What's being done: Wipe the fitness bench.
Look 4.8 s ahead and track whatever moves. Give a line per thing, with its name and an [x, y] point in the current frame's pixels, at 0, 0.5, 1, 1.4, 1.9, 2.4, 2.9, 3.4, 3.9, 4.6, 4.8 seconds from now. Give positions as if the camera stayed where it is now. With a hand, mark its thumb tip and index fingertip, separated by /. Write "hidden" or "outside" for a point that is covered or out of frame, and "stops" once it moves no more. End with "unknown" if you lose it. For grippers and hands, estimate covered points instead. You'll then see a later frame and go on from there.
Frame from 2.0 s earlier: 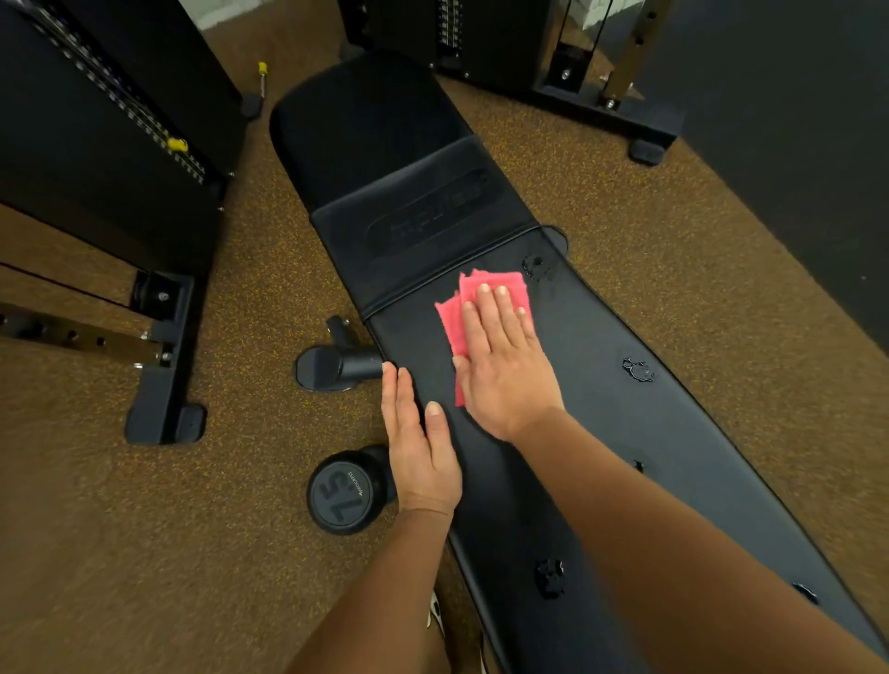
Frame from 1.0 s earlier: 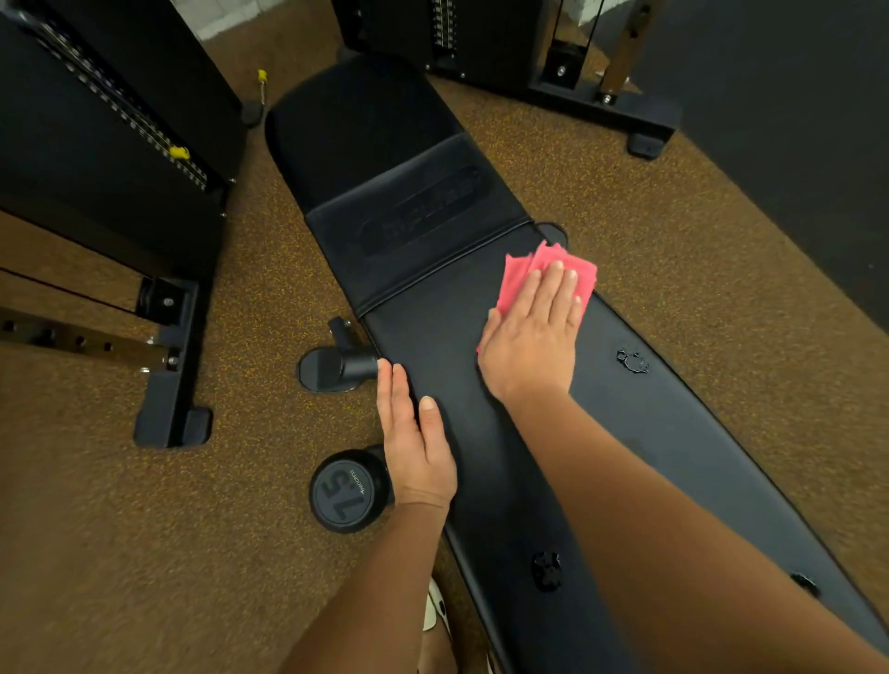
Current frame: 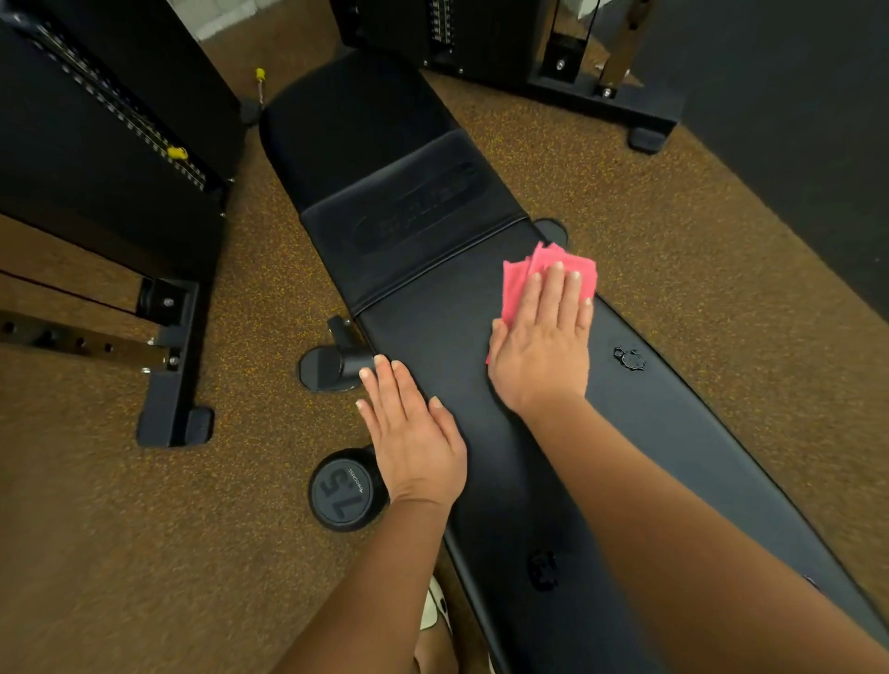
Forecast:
pink cleaning cloth: [546, 292] [554, 296] [556, 269] [586, 304] [596, 315] [608, 332] [607, 345] [534, 375] [505, 383] [481, 402] [473, 396]
right hand: [503, 318]/[545, 271] [508, 321]/[553, 277] [535, 280]/[576, 249] [559, 327]/[601, 286] [567, 332]/[619, 296] [580, 346]/[633, 313] [563, 374]/[614, 333] [503, 418]/[541, 367] [483, 430]/[501, 375] [464, 450]/[481, 389] [451, 450]/[465, 387]

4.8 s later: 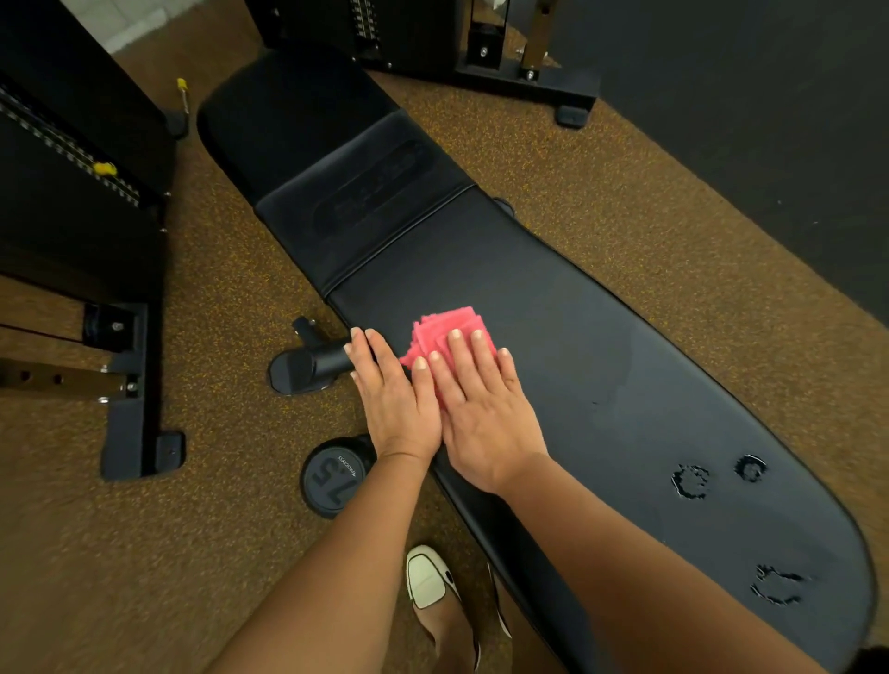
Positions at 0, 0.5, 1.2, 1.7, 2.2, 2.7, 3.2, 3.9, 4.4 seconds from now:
pink cleaning cloth: [451, 352] [448, 350] [438, 381] [441, 392] [408, 378] [423, 414] [436, 425] [458, 455] [480, 459]
left hand: [415, 358]/[368, 331] [421, 360]/[369, 331] [415, 368]/[375, 334] [453, 394]/[440, 358] [460, 389]/[409, 345] [459, 423]/[402, 387] [488, 445]/[444, 400] [521, 488]/[474, 432] [551, 492]/[495, 441]
right hand: [439, 405]/[443, 344] [436, 397]/[444, 336] [434, 443]/[426, 375] [467, 414]/[478, 336] [573, 428]/[554, 394] [594, 452]/[586, 410] stops

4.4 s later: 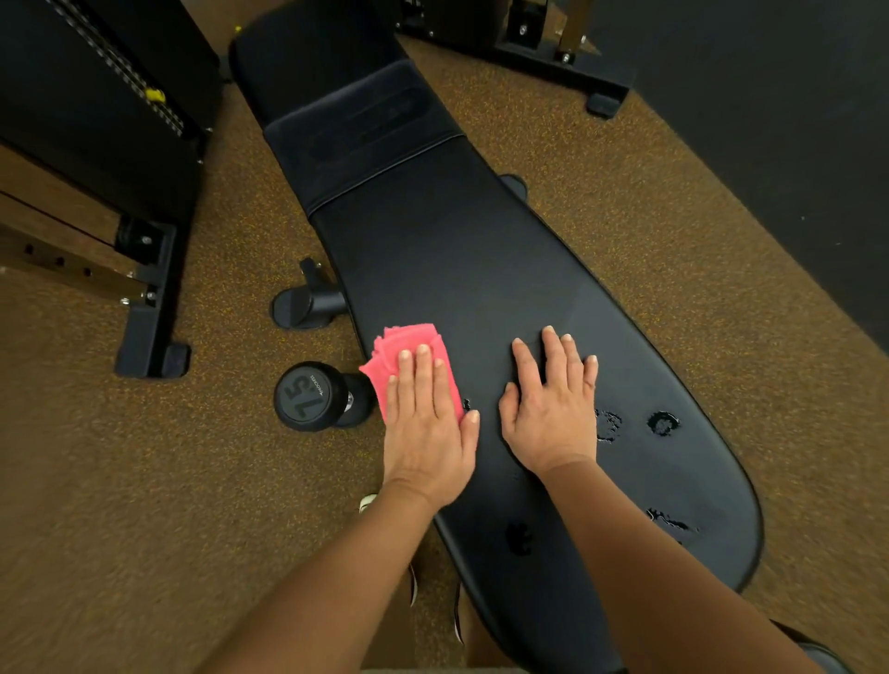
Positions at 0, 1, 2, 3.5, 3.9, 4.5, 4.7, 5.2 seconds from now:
pink cleaning cloth: [413, 371] [434, 368] [446, 380] [495, 392] [518, 367] [549, 369] [549, 347] [576, 340]
left hand: [469, 410]/[430, 360] [474, 408]/[449, 351] [460, 427]/[461, 366] [508, 450]/[512, 384] [549, 417]/[535, 352] [551, 423]/[566, 365] [566, 390]/[565, 329] [587, 387]/[590, 326]
right hand: [514, 383]/[524, 344] [512, 384]/[522, 344] [515, 381]/[524, 343] [534, 389]/[543, 354] [583, 386]/[599, 351] [620, 398]/[638, 369] [623, 397]/[637, 368] [630, 398]/[634, 368]

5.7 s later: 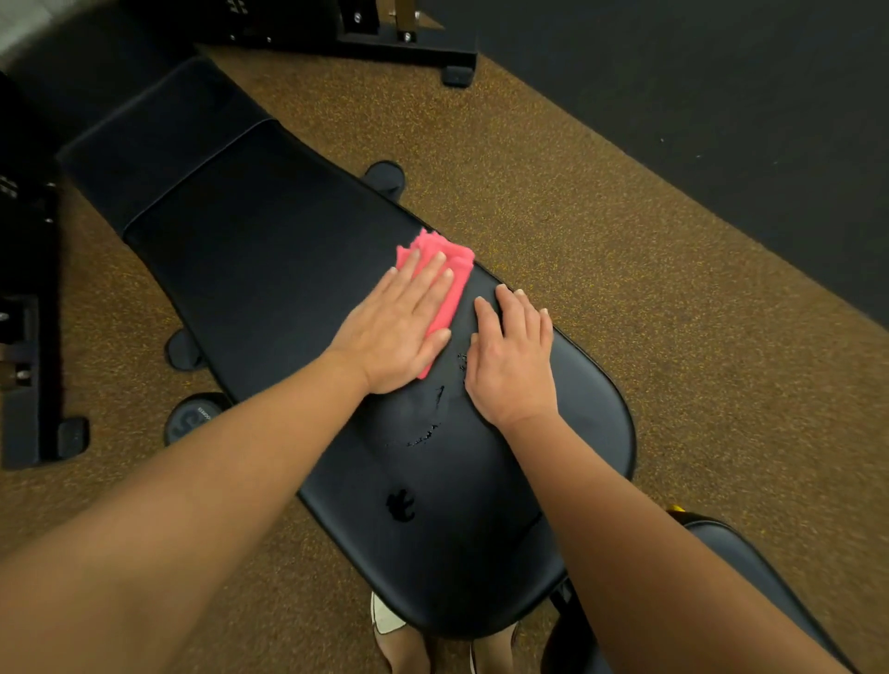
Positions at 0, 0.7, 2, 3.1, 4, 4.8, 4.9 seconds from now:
pink cleaning cloth: [431, 282] [457, 255] [451, 312] [481, 335] [494, 304] [538, 350] [539, 346]
left hand: [445, 327]/[444, 267] [481, 284]/[477, 245] [469, 363]/[467, 306] [486, 388]/[501, 330] [530, 342]/[518, 284] [543, 405]/[561, 345] [547, 400]/[558, 338]
right hand: [480, 336]/[485, 304] [483, 334]/[509, 292] [499, 330]/[510, 297] [539, 384]/[559, 351] [539, 387]/[573, 352] [578, 391]/[598, 349] [581, 399]/[606, 359]

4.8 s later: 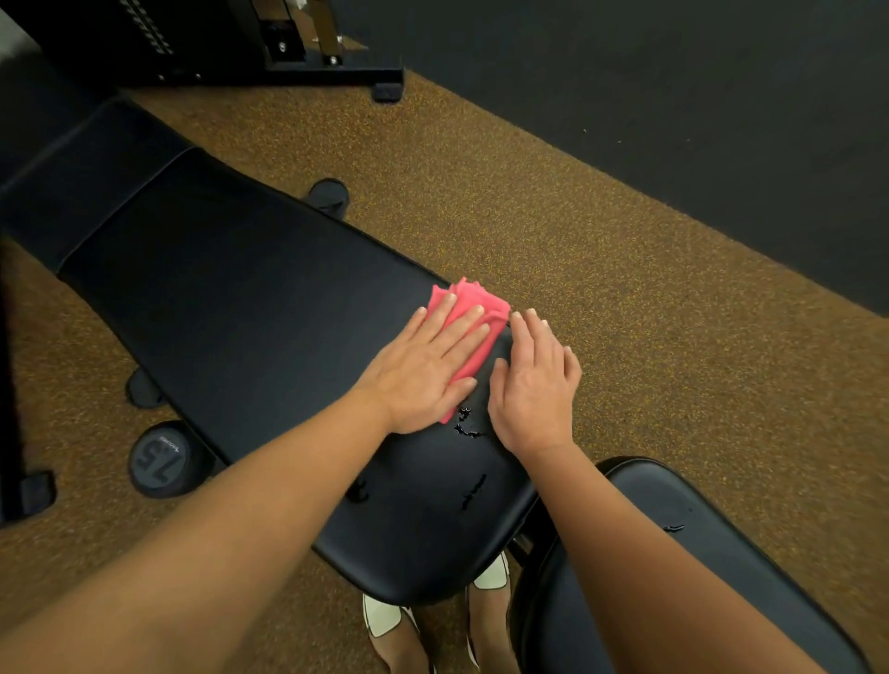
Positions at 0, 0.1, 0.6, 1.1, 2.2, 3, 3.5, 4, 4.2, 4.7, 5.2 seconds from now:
pink cleaning cloth: [464, 327] [465, 324] [469, 340] [459, 321] [484, 334] [483, 338] [510, 358] [529, 383] [530, 380] [511, 402] [479, 415]
left hand: [474, 377]/[485, 320] [478, 371]/[482, 314] [485, 386]/[485, 328] [483, 360]/[477, 306] [510, 375]/[506, 321] [410, 414]/[404, 367] [398, 490]/[380, 442] stops
right hand: [503, 358]/[519, 319] [508, 366]/[528, 327] [519, 378]/[532, 349] [539, 381]/[546, 354] [538, 369]/[564, 339] [442, 356]/[472, 309] [468, 375]/[508, 331] [482, 408]/[521, 359] [490, 399]/[532, 352] [473, 431]/[507, 373] [443, 451]/[468, 390]

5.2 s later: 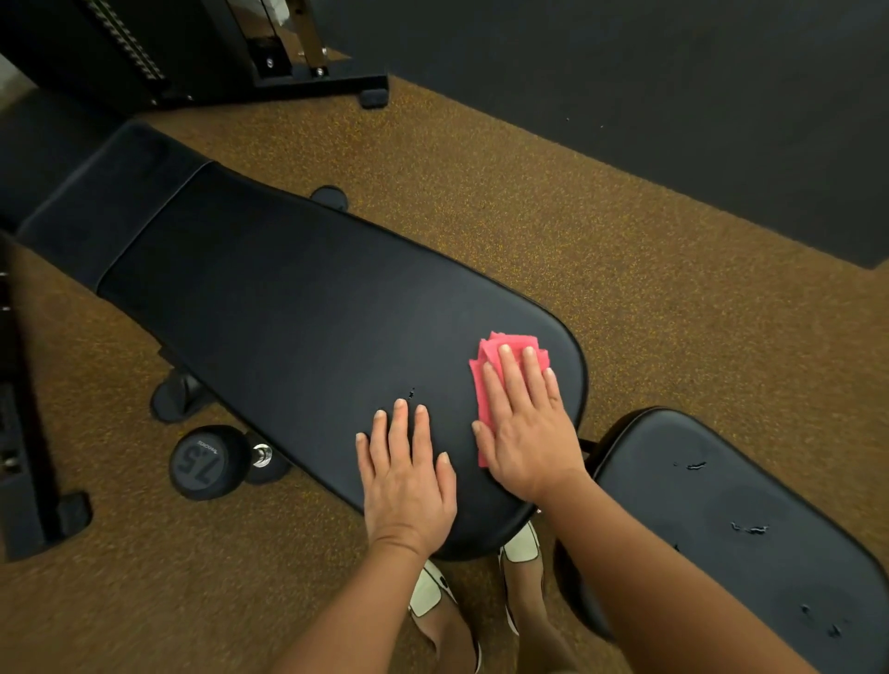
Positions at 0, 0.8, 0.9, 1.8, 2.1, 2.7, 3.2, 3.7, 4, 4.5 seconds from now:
pink cleaning cloth: [508, 382] [535, 402] [524, 414] [479, 423] [482, 444] [480, 455] [464, 459] [472, 467] [466, 464] [441, 483]
left hand: [442, 458]/[416, 418] [440, 456]/[414, 418] [438, 454]/[413, 415] [439, 454]/[414, 413] [433, 455]/[410, 415] [421, 455]/[408, 417] [417, 452]/[402, 413] [490, 464]/[479, 446] [497, 472]/[487, 447] [463, 498]/[426, 451]
right hand: [478, 418]/[495, 360] [497, 436]/[539, 399] [484, 457]/[522, 414] [469, 463]/[477, 400] [454, 500]/[474, 439] [452, 513]/[475, 452] [436, 520]/[456, 455] [501, 490]/[508, 452] [517, 482]/[518, 449] [521, 486]/[523, 444]

